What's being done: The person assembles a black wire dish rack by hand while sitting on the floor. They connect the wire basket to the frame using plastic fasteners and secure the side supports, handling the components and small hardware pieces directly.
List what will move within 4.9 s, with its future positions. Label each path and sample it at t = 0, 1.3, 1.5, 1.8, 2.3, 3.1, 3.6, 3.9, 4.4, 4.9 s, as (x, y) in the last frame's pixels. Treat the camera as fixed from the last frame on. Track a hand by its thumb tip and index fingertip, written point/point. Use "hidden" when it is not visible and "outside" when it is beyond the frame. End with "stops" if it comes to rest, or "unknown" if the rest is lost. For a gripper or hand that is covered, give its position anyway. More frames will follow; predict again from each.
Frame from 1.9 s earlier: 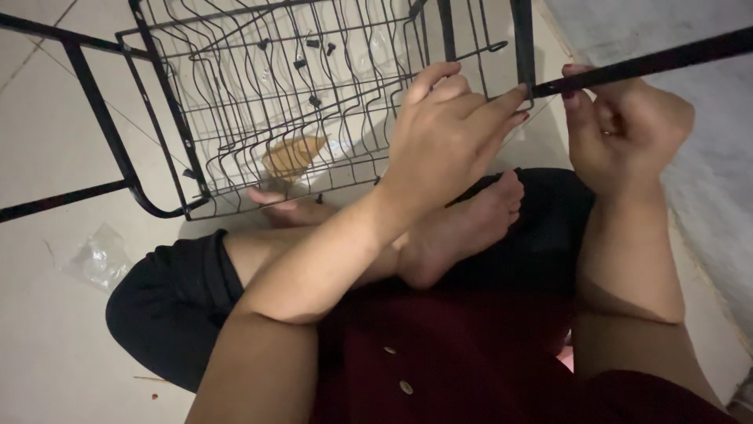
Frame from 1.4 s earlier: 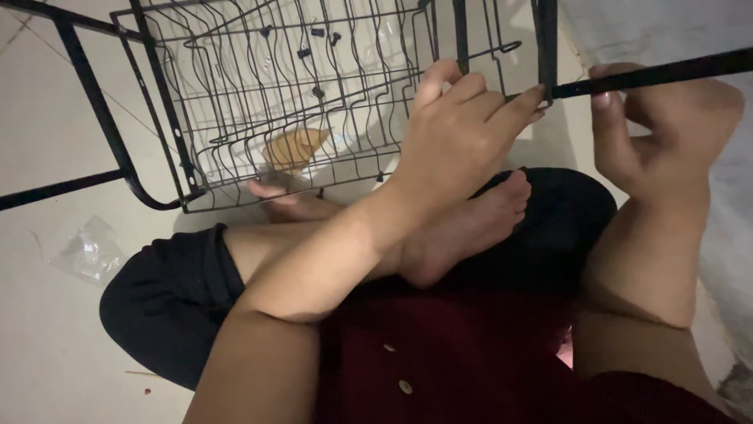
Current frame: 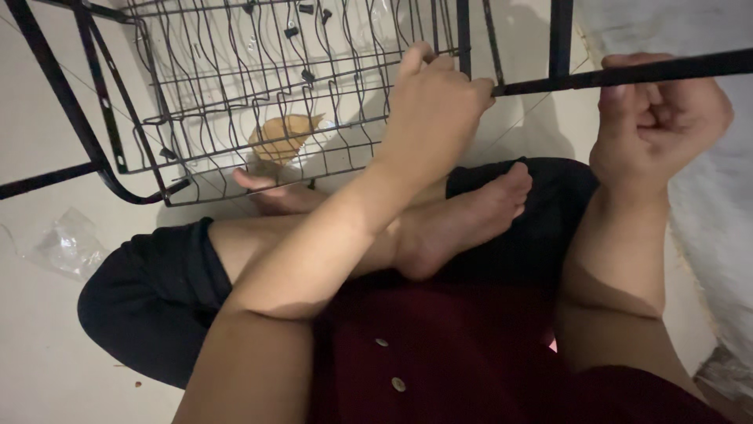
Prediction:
black wire plate shelf: (288, 65) (269, 81) (263, 79) (249, 68) (253, 66) (293, 72) (281, 51) (263, 33) (232, 34) (224, 36)
black dish rack frame with lower wire basket: (288, 94) (280, 97) (280, 99) (278, 100) (282, 101) (300, 92) (296, 80) (293, 78) (302, 75) (304, 76)
left hand: (486, 97)/(479, 97) (445, 105)/(447, 111) (451, 101)/(453, 105) (447, 91)/(456, 86) (434, 104)/(443, 94) (471, 90)/(470, 87) (465, 92)/(469, 79) (459, 91)/(474, 76) (463, 86)/(457, 81) (467, 87)/(458, 85)
right hand: (609, 75)/(612, 68) (605, 75)/(600, 95) (589, 75)/(604, 71) (584, 62)/(583, 56) (550, 54)/(563, 46) (546, 52)/(549, 31) (539, 44)/(539, 26) (530, 49)/(530, 28) (520, 54)/(519, 25) (520, 56)/(519, 28)

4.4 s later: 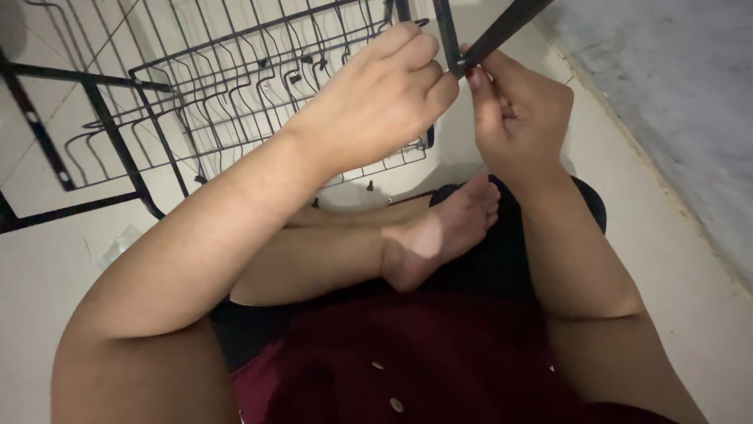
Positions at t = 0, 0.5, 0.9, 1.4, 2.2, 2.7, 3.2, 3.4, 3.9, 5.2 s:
black wire plate shelf: (224, 71) (219, 73) (218, 74) (206, 84) (272, 65) (261, 67) (295, 74) (295, 74) (259, 73) (345, 144)
black dish rack frame with lower wire basket: (288, 100) (290, 101) (289, 102) (291, 108) (303, 120) (303, 117) (299, 112) (300, 110) (295, 96) (387, 151)
left hand: (425, 99)/(419, 94) (430, 99)/(421, 98) (433, 99)/(421, 98) (442, 103)/(441, 93) (448, 126)/(444, 124) (447, 132)/(445, 126) (441, 125)/(436, 124) (444, 122)/(437, 120) (436, 130)/(437, 123) (358, 162)/(370, 158)
right hand: (476, 67)/(471, 42) (478, 70)/(472, 45) (479, 75)/(471, 55) (472, 97)/(472, 56) (500, 88)/(484, 103) (490, 112)/(475, 103) (493, 106)/(461, 101) (497, 102)/(459, 100) (487, 116)/(456, 102) (401, 193)/(387, 176)

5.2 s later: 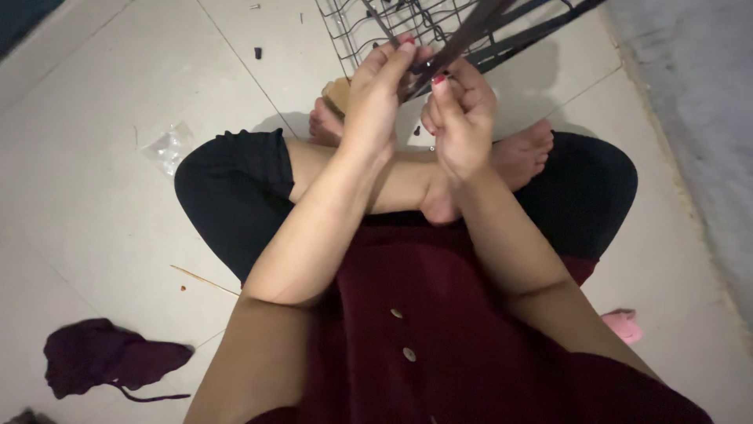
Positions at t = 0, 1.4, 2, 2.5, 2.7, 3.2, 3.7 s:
black wire plate shelf: (394, 24) (408, 10) (420, 9) (407, 9) outside outside (466, 30)
black dish rack frame with lower wire basket: (435, 35) (436, 28) (449, 26) (437, 27) (442, 19) (432, 22) (424, 53)
left hand: (404, 44)/(415, 47) outside outside (393, 13)/(399, 2) (393, 14)/(399, 0) (396, 22)/(399, 6) (431, 67)/(431, 44)
right hand: (441, 78)/(430, 62) (447, 79)/(459, 74) (472, 79)/(475, 76) (558, 74)/(547, 82) (542, 81)/(529, 77) (572, 111)/(569, 108) (497, 100)/(479, 93)

